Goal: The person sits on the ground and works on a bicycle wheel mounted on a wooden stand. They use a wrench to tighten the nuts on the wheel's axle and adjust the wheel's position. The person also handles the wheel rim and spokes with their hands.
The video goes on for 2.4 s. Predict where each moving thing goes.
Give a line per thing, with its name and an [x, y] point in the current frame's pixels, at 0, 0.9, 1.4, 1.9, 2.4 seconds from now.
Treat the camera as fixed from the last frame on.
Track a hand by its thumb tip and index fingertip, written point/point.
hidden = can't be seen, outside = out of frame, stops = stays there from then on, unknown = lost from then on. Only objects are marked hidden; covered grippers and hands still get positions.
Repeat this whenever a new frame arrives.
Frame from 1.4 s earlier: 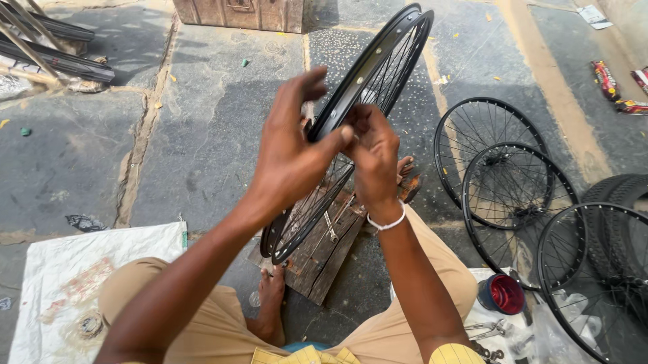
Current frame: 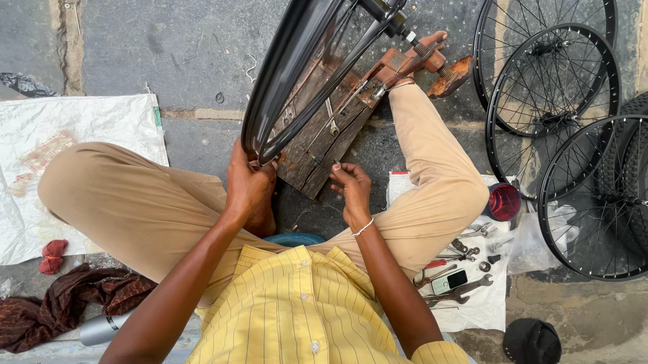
black spoked bicycle wheel: [316, 63] [314, 65] [316, 57] [366, 31] [366, 31]
small metal spoke wrench: [337, 165] [422, 96] [400, 89] hidden hidden
left hand: [270, 164]/[259, 141] [280, 152]/[269, 148] [270, 153]/[260, 146] outside outside
right hand: [337, 166]/[338, 168] [433, 96]/[425, 100] [424, 88]/[401, 95] [451, 53]/[439, 68] [451, 78]/[452, 71]

